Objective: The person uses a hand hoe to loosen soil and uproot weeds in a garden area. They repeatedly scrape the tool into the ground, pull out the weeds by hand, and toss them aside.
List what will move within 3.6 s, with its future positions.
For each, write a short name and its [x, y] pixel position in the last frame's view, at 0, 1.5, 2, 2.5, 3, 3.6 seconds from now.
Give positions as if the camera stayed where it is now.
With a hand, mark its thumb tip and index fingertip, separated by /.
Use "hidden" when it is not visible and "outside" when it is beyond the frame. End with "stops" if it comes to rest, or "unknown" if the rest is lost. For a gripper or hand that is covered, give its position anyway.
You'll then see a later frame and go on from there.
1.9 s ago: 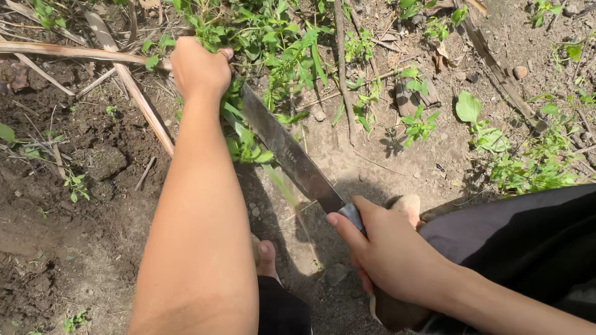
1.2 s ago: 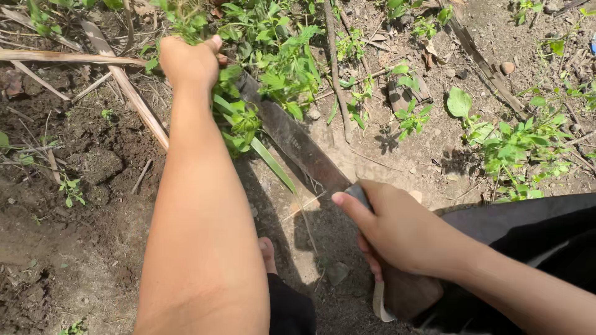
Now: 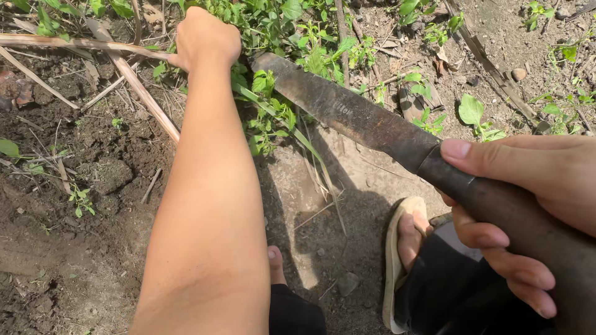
machete with wooden handle: [424, 158] [425, 166] [426, 167] [456, 141] [372, 140] [408, 183]
bunch of leafy green weeds: [228, 26] [229, 48] [220, 36] [258, 22] [274, 20] [267, 20]
left hand: [224, 35]/[209, 24] [224, 61]/[209, 72] [219, 40]/[197, 41] [238, 14]/[227, 12] [254, 8]/[242, 3] [251, 19]/[243, 24]
right hand: [466, 147]/[471, 206] [453, 148]/[445, 211] [469, 152]/[469, 206] [493, 126]/[481, 186] [377, 118]/[379, 153] [419, 165]/[415, 209]

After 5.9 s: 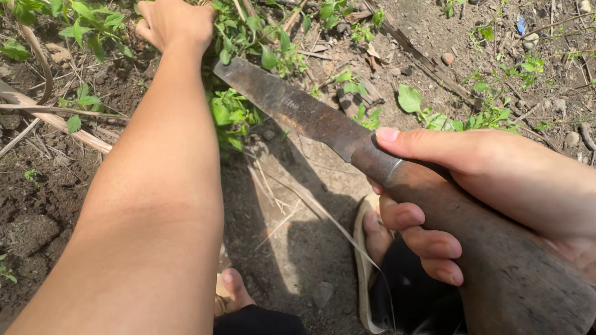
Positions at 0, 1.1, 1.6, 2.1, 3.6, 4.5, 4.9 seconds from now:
machete with wooden handle: [372, 158] [299, 164] [323, 169] [406, 192] [363, 177] [390, 180] [394, 195]
bunch of leafy green weeds: hidden [206, 35] [99, 77] hidden [222, 95] [216, 87] [213, 84]
right hand: [404, 145]/[404, 202] [294, 177]/[321, 188] [322, 155]/[360, 210] [429, 192]/[457, 231] [366, 165]/[381, 230] [398, 178]/[424, 207] [391, 184]/[427, 226]

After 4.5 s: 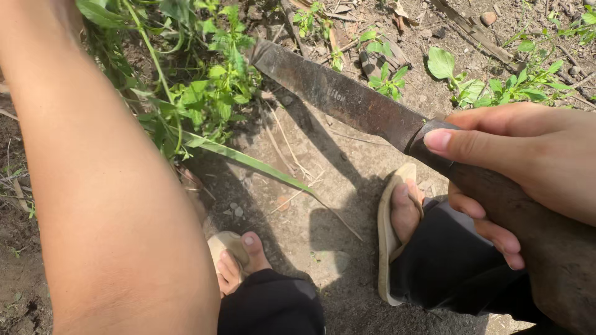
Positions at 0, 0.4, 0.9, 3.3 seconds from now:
machete with wooden handle: [414, 138] [418, 151] [385, 137] [244, 44]
bunch of leafy green weeds: [236, 57] [233, 54] [221, 54] hidden
right hand: [424, 134]/[452, 167] [415, 138]/[454, 183] [380, 127]/[421, 176] [234, 28]/[285, 67]

